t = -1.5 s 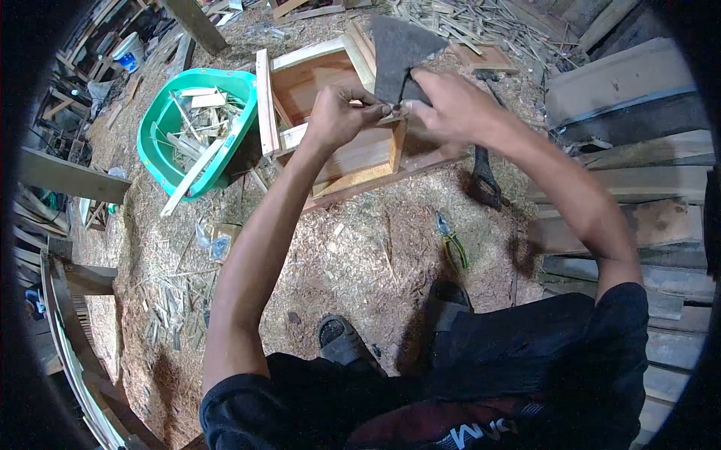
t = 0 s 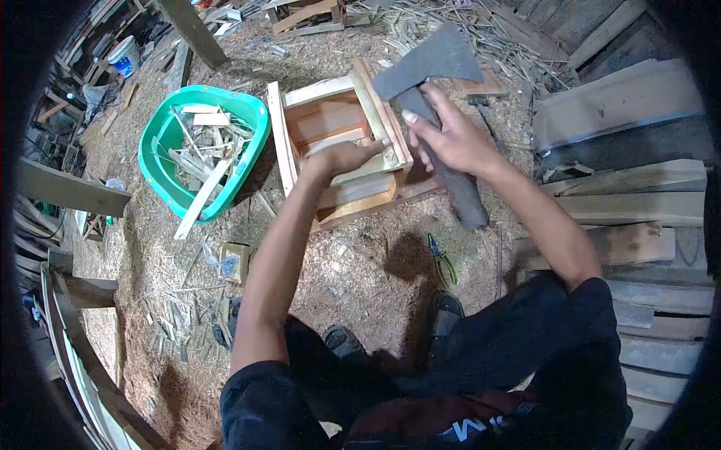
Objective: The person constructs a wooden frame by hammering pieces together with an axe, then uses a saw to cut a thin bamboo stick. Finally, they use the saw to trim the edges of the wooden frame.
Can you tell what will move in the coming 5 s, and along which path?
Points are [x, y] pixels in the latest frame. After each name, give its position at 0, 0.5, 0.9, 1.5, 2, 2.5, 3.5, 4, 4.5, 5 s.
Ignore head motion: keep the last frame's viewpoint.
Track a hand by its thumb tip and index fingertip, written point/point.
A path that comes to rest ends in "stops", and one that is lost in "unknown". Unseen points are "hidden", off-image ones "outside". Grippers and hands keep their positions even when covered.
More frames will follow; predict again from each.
axe with dark handle: [434, 118] [432, 136] [427, 134] [434, 122] [439, 121] [435, 144] [438, 135] [443, 126] [429, 154] [430, 149]
left hand: [393, 144]/[370, 148] [389, 143]/[360, 170] [385, 149]/[360, 169] [386, 143]/[362, 161] [385, 143]/[359, 160] [381, 146]/[363, 159] [354, 160]/[369, 149] [385, 147]/[359, 164] [374, 151]/[370, 153] [373, 148]/[368, 155]
right hand: [406, 118]/[409, 97] [428, 156]/[426, 135] [423, 156]/[424, 141] [428, 141]/[432, 133] [430, 140]/[430, 119] [426, 159]/[428, 137] [428, 148]/[431, 129] [426, 147]/[431, 129] [426, 165]/[429, 145] [426, 164]/[422, 146]

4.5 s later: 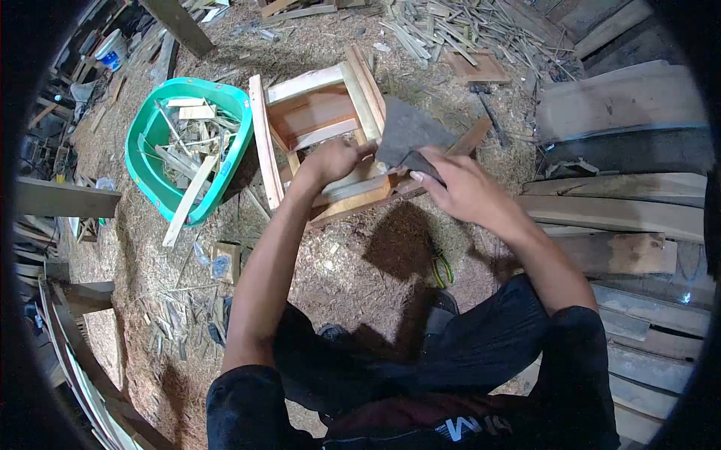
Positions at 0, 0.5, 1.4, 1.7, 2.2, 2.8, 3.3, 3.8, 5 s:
axe with dark handle: [427, 161] [429, 156] [443, 135] [429, 152] [442, 134] [421, 163] [426, 149] [438, 139] [423, 140]
right hand: [424, 174]/[427, 150] [424, 174]/[420, 152] [428, 154]/[427, 130] [422, 167]/[425, 140] [428, 153]/[430, 130] [418, 178]/[420, 155] [420, 169]/[423, 143] [425, 162]/[430, 137] [412, 164]/[417, 139]

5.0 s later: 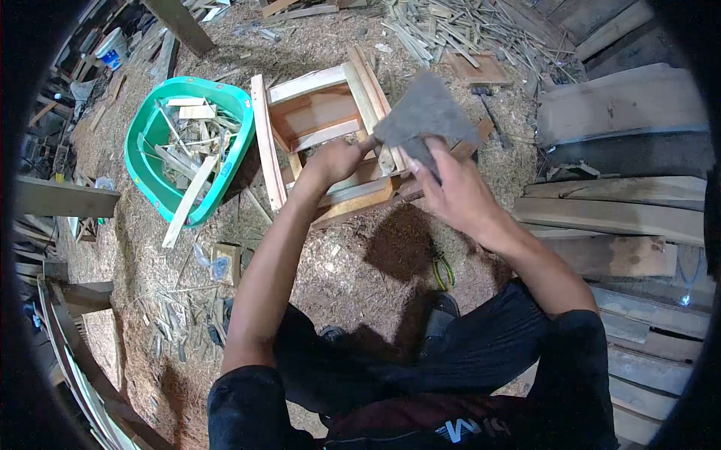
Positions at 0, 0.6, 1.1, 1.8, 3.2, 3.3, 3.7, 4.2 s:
axe with dark handle: [428, 143] [419, 169] [417, 166] [417, 173] [489, 111] [497, 123] [455, 166] [374, 156]
wooden frame: [328, 135] [328, 135] [328, 134] [329, 134] [335, 134] [329, 127] [312, 158] [289, 173]
left hand: [373, 141]/[355, 154] [374, 147]/[356, 155] [351, 153]/[356, 146] [353, 115]/[355, 146] [295, 133]/[281, 116] [306, 125]/[286, 112] [278, 94]/[286, 95] [246, 131]/[258, 128]
right hand: [417, 168]/[422, 142] [415, 182]/[417, 156] [416, 181]/[417, 161] [415, 195]/[421, 173] [457, 66]/[468, 76] [462, 66]/[477, 75] [413, 99]/[425, 105] [339, 118]/[357, 118]

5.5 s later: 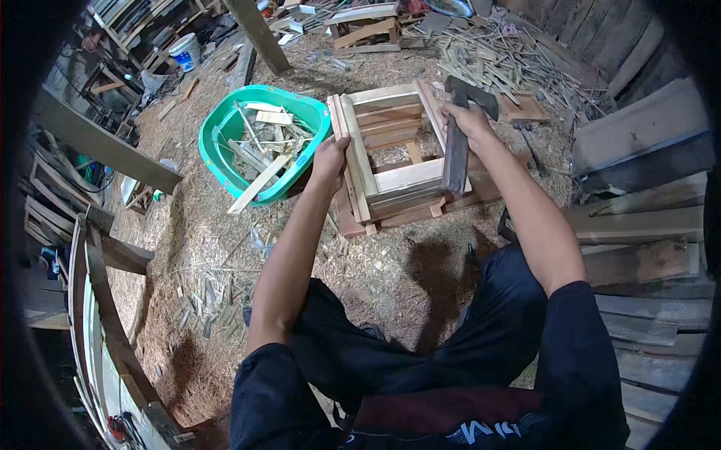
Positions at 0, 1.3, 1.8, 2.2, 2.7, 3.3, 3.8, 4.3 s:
axe with dark handle: [462, 126] [499, 240] [474, 280] [461, 266] stops
wooden frame: [390, 155] [399, 141] [399, 141] [389, 138] [441, 154] [459, 166] stops
left hand: [347, 134]/[356, 134] [447, 200]/[454, 174] [415, 250]/[408, 235] [351, 172]/[336, 176] [426, 184]/[400, 173] [418, 199]/[400, 194] [345, 250]/[335, 244] [343, 248]/[336, 244]
right hand: [441, 106]/[443, 113] [479, 234]/[492, 231] [457, 264]/[471, 267] [467, 152]/[468, 153] [503, 170]/[504, 157] [494, 135]/[492, 118] [379, 259]/[376, 260] [353, 241]/[354, 241]

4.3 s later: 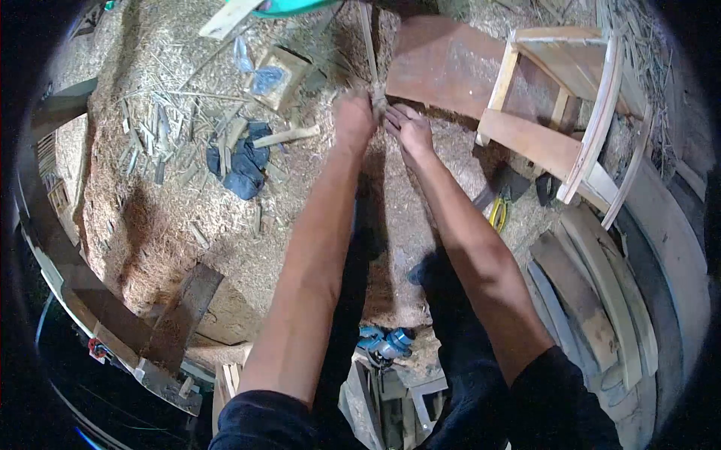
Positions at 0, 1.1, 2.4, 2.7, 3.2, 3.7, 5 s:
wooden frame: [561, 118] [561, 118] [561, 118] [566, 119] [553, 111] stops
thin pale wooden slat: hidden [354, 90] [636, 194] [600, 172] [592, 150] [600, 138] [597, 115]
left hand: [376, 105]/[367, 95] [309, 145]/[316, 155] [587, 247]/[566, 219] [602, 160]/[575, 132] [588, 149]/[564, 147] [571, 139]/[562, 142] [582, 146]/[566, 141]
right hand: [397, 110]/[395, 103] [438, 99]/[420, 112] [619, 250]/[606, 246] [597, 201]/[591, 197] [572, 231]/[562, 224] [582, 214]/[572, 200] [563, 213]/[560, 204]

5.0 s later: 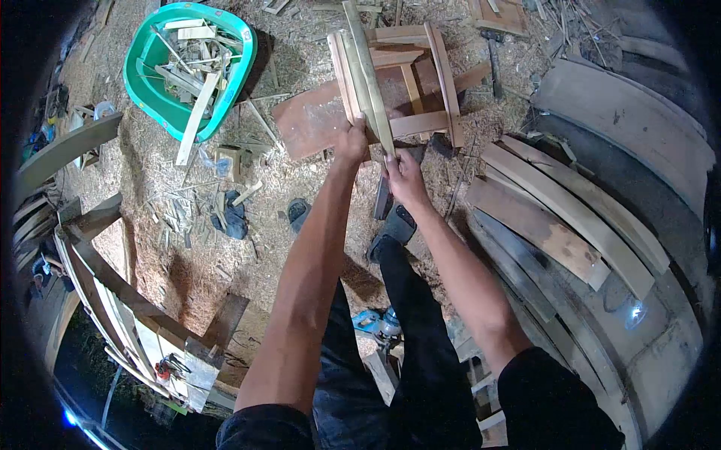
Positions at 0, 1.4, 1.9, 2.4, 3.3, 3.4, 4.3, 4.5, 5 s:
thin pale wooden slat: [372, 81] [380, 108] [379, 103] [373, 83] [374, 98] [374, 95] [374, 89] [374, 89] [370, 83]
left hand: [361, 113]/[364, 115] [367, 105]/[365, 118] [366, 103]/[369, 113] [366, 106]/[366, 116] [369, 108]/[369, 120] [369, 108]/[369, 121] [351, 103]/[366, 117] [349, 102]/[365, 121] [344, 101]/[330, 89]
right hand: [385, 161]/[385, 156] [390, 171]/[389, 182] [389, 165]/[389, 175] [384, 148]/[381, 162] [391, 147]/[382, 155] [389, 142]/[381, 152] [378, 111]/[379, 109] [377, 108]/[377, 104] [377, 115]/[378, 106]

